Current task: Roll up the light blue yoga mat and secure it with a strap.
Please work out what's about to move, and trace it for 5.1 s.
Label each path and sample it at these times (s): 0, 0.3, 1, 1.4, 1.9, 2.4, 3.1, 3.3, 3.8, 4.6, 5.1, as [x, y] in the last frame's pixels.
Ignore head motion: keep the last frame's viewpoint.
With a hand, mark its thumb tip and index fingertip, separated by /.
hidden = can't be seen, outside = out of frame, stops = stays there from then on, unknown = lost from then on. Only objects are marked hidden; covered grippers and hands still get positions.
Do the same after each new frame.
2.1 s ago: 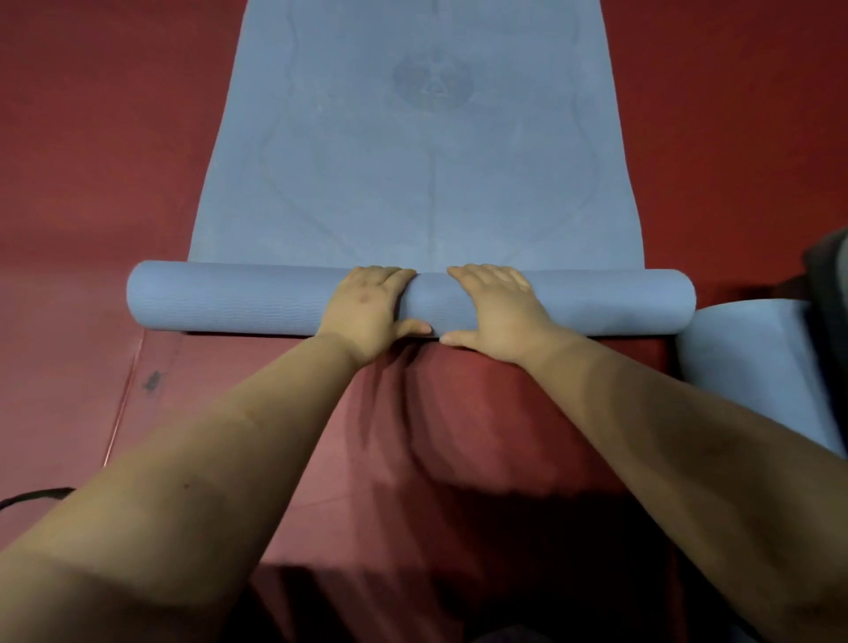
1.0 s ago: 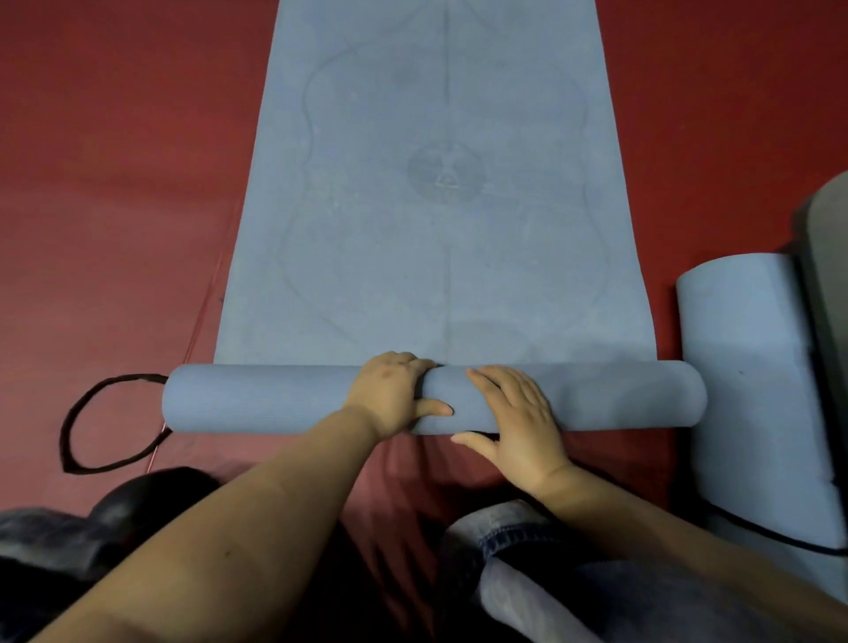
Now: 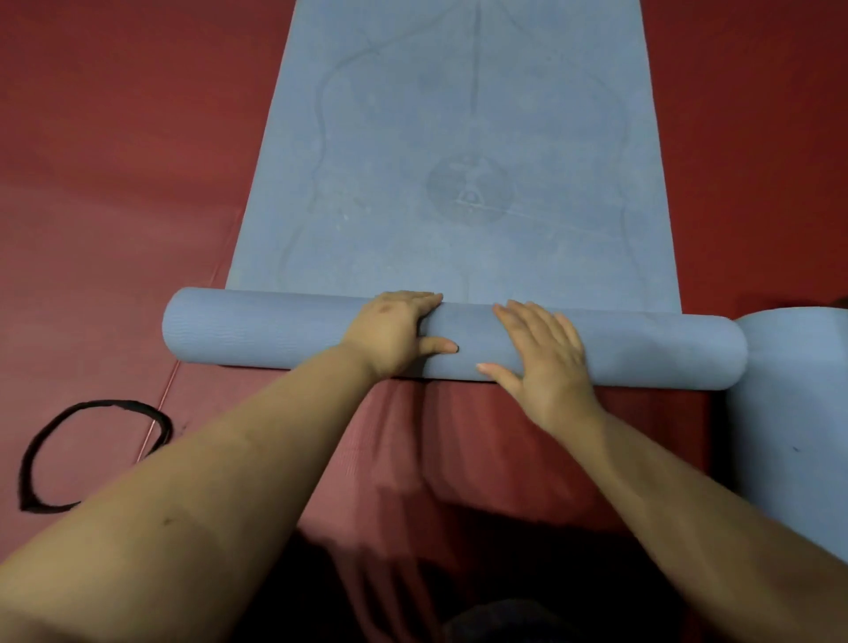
light blue yoga mat: [460, 331] [461, 303] [462, 274] [462, 351] [452, 463] [457, 396] [457, 315] [453, 297] [454, 262] [454, 391] [445, 460]
left hand: [455, 337]/[437, 280] [449, 334]/[436, 268] [461, 295]/[443, 242] [461, 379]/[444, 321] [456, 495]/[439, 411] [461, 426]/[440, 378] [454, 318]/[430, 271] [459, 331]/[427, 276] [452, 303]/[429, 228] [459, 426]/[444, 352] [459, 497]/[441, 409]
right hand: [478, 357]/[498, 307] [481, 317]/[500, 277] [479, 301]/[488, 241] [482, 382]/[487, 324] [479, 508]/[497, 444] [484, 410]/[494, 373] [482, 337]/[501, 285] [480, 295]/[495, 257] [472, 269]/[493, 211] [473, 430]/[483, 358] [475, 507]/[491, 435]

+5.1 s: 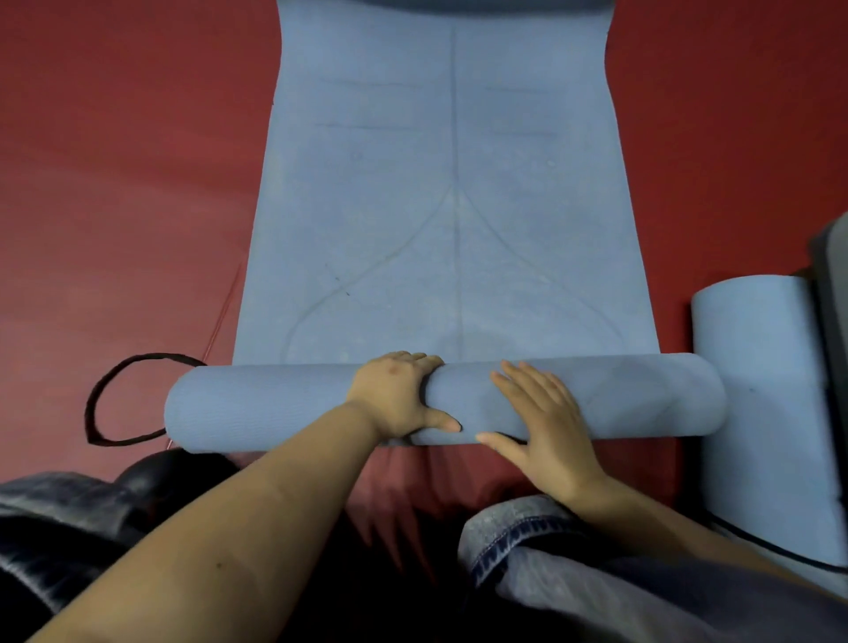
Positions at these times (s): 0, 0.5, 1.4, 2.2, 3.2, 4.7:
light blue yoga mat: [453, 395] [455, 345] [449, 257] [453, 315] [451, 325] [450, 253]
left hand: [465, 422]/[449, 357] [460, 375]/[439, 316] [446, 247]/[435, 219] [444, 345]/[438, 282] [448, 338]/[427, 286] [448, 286]/[426, 228]
right hand: [478, 428]/[491, 377] [477, 347]/[487, 321] [475, 274]/[490, 219] [474, 352]/[482, 287] [466, 356]/[484, 313] [468, 279]/[480, 218]

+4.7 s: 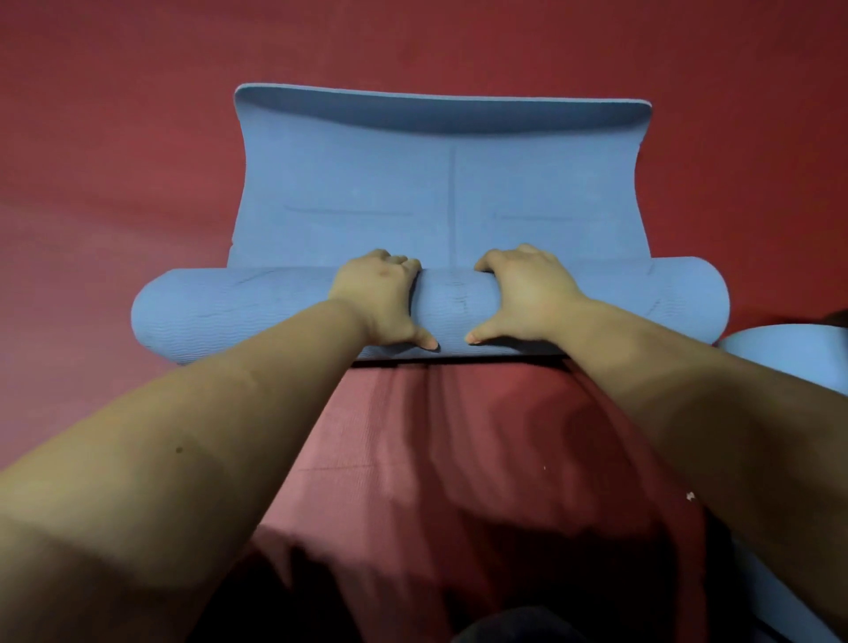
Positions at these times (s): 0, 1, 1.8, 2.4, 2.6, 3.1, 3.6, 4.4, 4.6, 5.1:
light blue yoga mat: [443, 305] [445, 461] [437, 407] [436, 353] [422, 332] [421, 315] [437, 479] [432, 377] [426, 347] [424, 327]
left hand: [441, 345]/[415, 275] [424, 518]/[415, 418] [440, 426]/[411, 369] [445, 338]/[418, 285] [441, 353]/[396, 300] [411, 359]/[412, 259] [417, 526]/[419, 405] [426, 371]/[395, 309] [443, 353]/[406, 289] [415, 377]/[411, 271]
right hand: [464, 335]/[477, 263] [489, 511]/[476, 404] [469, 421]/[486, 362] [461, 386]/[484, 323] [454, 320]/[470, 263] [476, 359]/[471, 260] [496, 567]/[493, 440] [450, 395]/[474, 331] [446, 326]/[461, 273] [446, 360]/[457, 264]

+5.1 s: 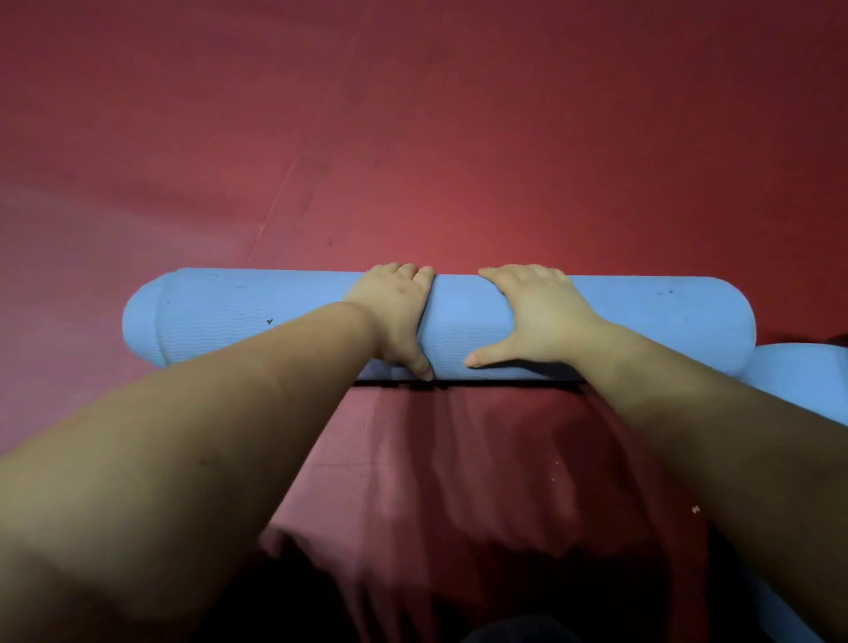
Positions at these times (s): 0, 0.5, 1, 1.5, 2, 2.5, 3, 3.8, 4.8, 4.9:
light blue yoga mat: [443, 326] [447, 442] [446, 385] [443, 327] [442, 305] [420, 304] hidden hidden hidden hidden
left hand: [431, 375]/[431, 271] [429, 490]/[431, 372] [438, 407]/[409, 333] [435, 361]/[420, 269] [444, 325]/[450, 371] [425, 317]/[432, 330] unknown
right hand: [464, 359]/[477, 265] [467, 482]/[478, 375] [471, 351]/[479, 305] [460, 357]/[475, 264] [460, 323]/[469, 246] [449, 332]/[464, 257] unknown

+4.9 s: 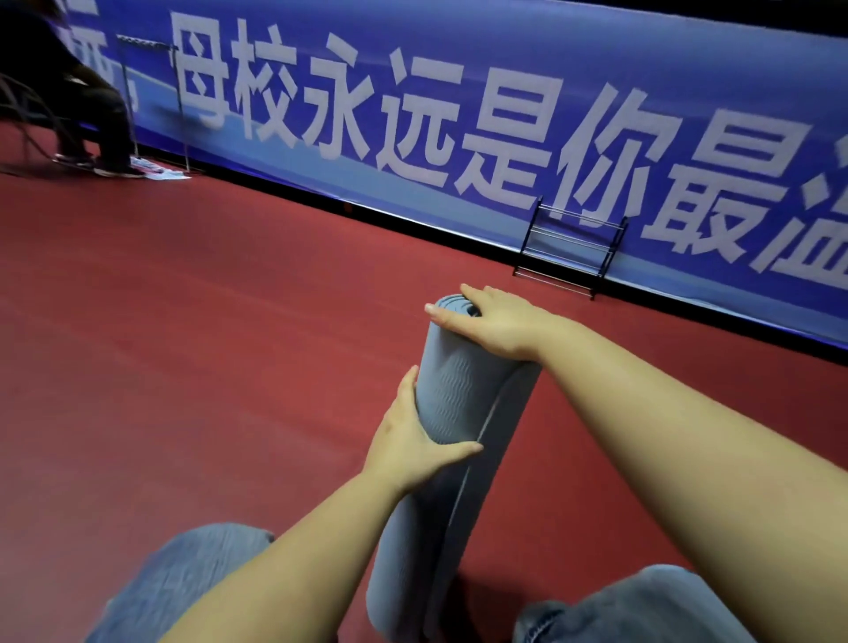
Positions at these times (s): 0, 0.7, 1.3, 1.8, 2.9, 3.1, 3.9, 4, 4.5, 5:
light blue yoga mat: [444, 471] [448, 451] [453, 449] [484, 426] [350, 488] [348, 482] [471, 450] [481, 456] [501, 502] [509, 515]
black elastic loop strap: hidden hidden hidden hidden [269, 602] [262, 605] [420, 294] [464, 291] [489, 324] [502, 329]
left hand: [484, 448]/[415, 361] [483, 431]/[409, 352] [484, 415]/[415, 352] [457, 365]/[422, 337] [224, 578]/[206, 581] [202, 570]/[199, 578] [437, 300]/[431, 297] [477, 305]/[473, 300] [604, 380]/[543, 353] [565, 382]/[543, 349]
right hand: [424, 309]/[458, 285] [409, 301]/[442, 282] [433, 379]/[521, 337] [432, 324]/[500, 273] [229, 513]/[256, 451] [232, 508]/[257, 445] [449, 353]/[533, 310] [478, 365]/[568, 336] [488, 409]/[541, 380] [565, 416]/[573, 372]

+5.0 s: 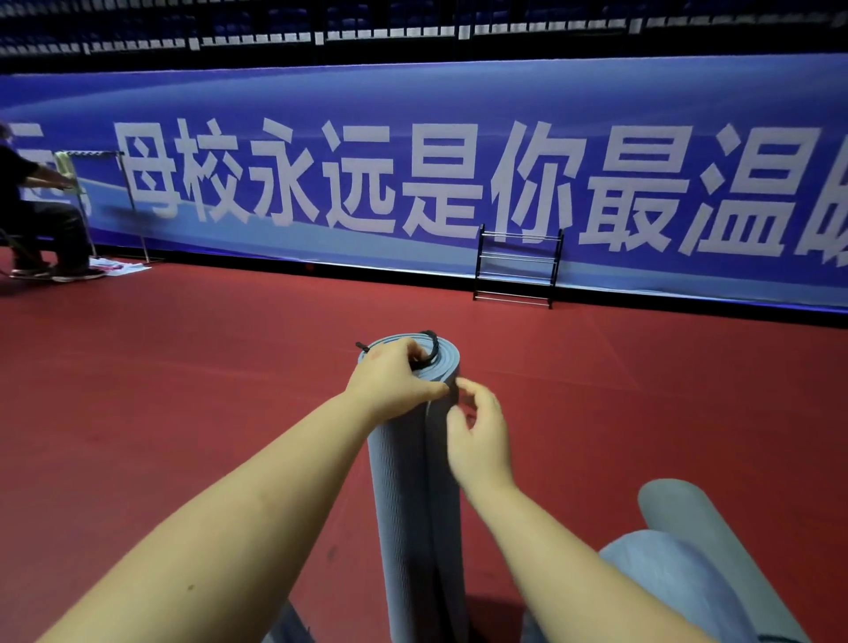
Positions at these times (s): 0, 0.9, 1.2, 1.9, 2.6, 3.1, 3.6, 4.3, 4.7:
light blue yoga mat: [419, 497] [426, 499] [429, 494] [419, 488] [426, 492] [428, 493] [428, 490] [430, 486] [436, 481]
black elastic loop strap: [413, 353] [432, 382] [429, 385] [408, 381] [409, 376] [412, 393] [421, 402] [431, 426] [437, 458]
left hand: [446, 384]/[429, 362] [446, 398]/[425, 373] [441, 402]/[425, 380] [399, 363]/[373, 361] [365, 367]/[371, 376] [363, 382]/[376, 390] [370, 434]/[388, 426] [375, 437]/[391, 429] [383, 469]/[398, 463]
right hand: [454, 410]/[454, 375] [455, 400]/[458, 393] [443, 402]/[446, 340] [423, 406]/[423, 369] [432, 406]/[436, 370] [436, 408]/[440, 372] [432, 402]/[444, 343] [477, 392]/[476, 416] [477, 438]/[480, 447]

